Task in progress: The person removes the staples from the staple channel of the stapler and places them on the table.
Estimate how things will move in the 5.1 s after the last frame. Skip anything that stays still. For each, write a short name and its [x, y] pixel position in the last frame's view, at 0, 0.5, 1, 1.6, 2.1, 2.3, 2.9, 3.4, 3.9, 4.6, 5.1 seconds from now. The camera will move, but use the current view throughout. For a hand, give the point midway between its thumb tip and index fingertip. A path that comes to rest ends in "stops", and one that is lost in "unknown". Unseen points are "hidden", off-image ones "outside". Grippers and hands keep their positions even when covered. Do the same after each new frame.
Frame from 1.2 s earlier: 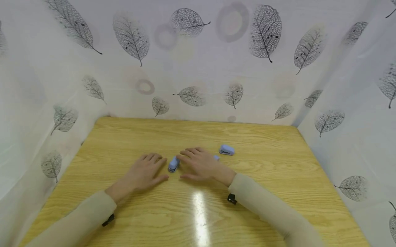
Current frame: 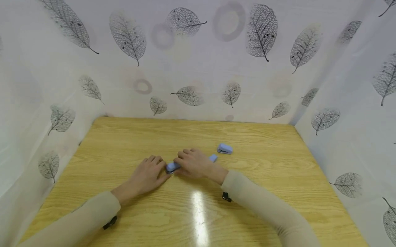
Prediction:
right hand: [175, 168] [174, 167] [174, 166] [174, 167] [173, 168] [173, 168] [173, 168] [171, 168] [173, 167] [188, 161] [184, 156]

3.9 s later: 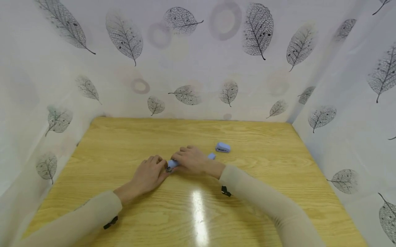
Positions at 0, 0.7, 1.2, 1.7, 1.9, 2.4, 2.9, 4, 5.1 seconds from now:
right hand: [172, 166] [186, 160] [182, 155] [178, 151] [179, 150] [178, 155] [171, 163] [169, 164] [178, 164]

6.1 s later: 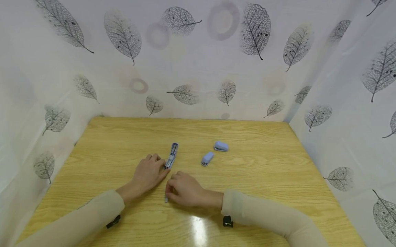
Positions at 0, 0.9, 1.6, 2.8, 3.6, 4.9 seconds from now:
small blue stapler: [207, 159] [207, 159] [206, 160] [199, 167] stops
left hand: [166, 168] [166, 168] [166, 168] [188, 171] [194, 173] [194, 174]
right hand: [167, 196] [191, 175] [206, 159] [200, 166] [198, 167] [201, 163]

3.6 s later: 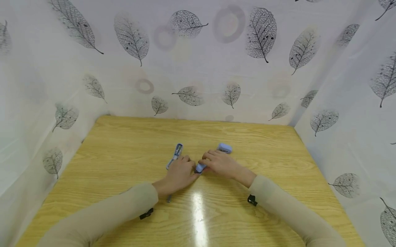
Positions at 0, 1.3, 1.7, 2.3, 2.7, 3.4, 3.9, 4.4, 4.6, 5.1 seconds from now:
right hand: [201, 168] [204, 164] [206, 161] [212, 159] [211, 157] [205, 154] [206, 153] [209, 156] [208, 159] [201, 168]

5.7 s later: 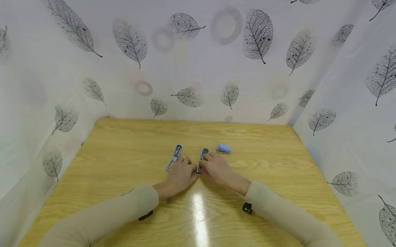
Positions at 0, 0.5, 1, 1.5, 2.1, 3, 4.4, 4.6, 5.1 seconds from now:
silver strip of staples: hidden hidden hidden [199, 169] [199, 167] [199, 190] [197, 195] stops
right hand: [199, 170] [199, 168] [199, 167] [199, 168] [201, 165] [200, 187] [217, 156] [221, 150] [221, 147]

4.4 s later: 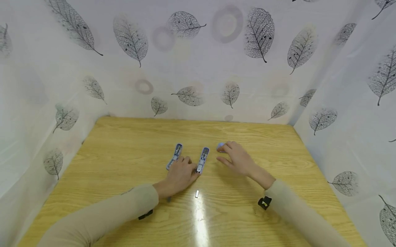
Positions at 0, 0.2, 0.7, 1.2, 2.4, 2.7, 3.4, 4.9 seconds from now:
small blue stapler: [222, 148] [224, 148] [223, 147] [226, 150] [232, 168] [232, 168] [232, 168] [235, 166]
left hand: [198, 172] [198, 172] [198, 172] [198, 173] [203, 170] [221, 171] [226, 173] [227, 173]
right hand: [218, 156] [221, 149] [221, 146] [225, 150] [232, 168] [232, 169] [231, 169] [239, 162]

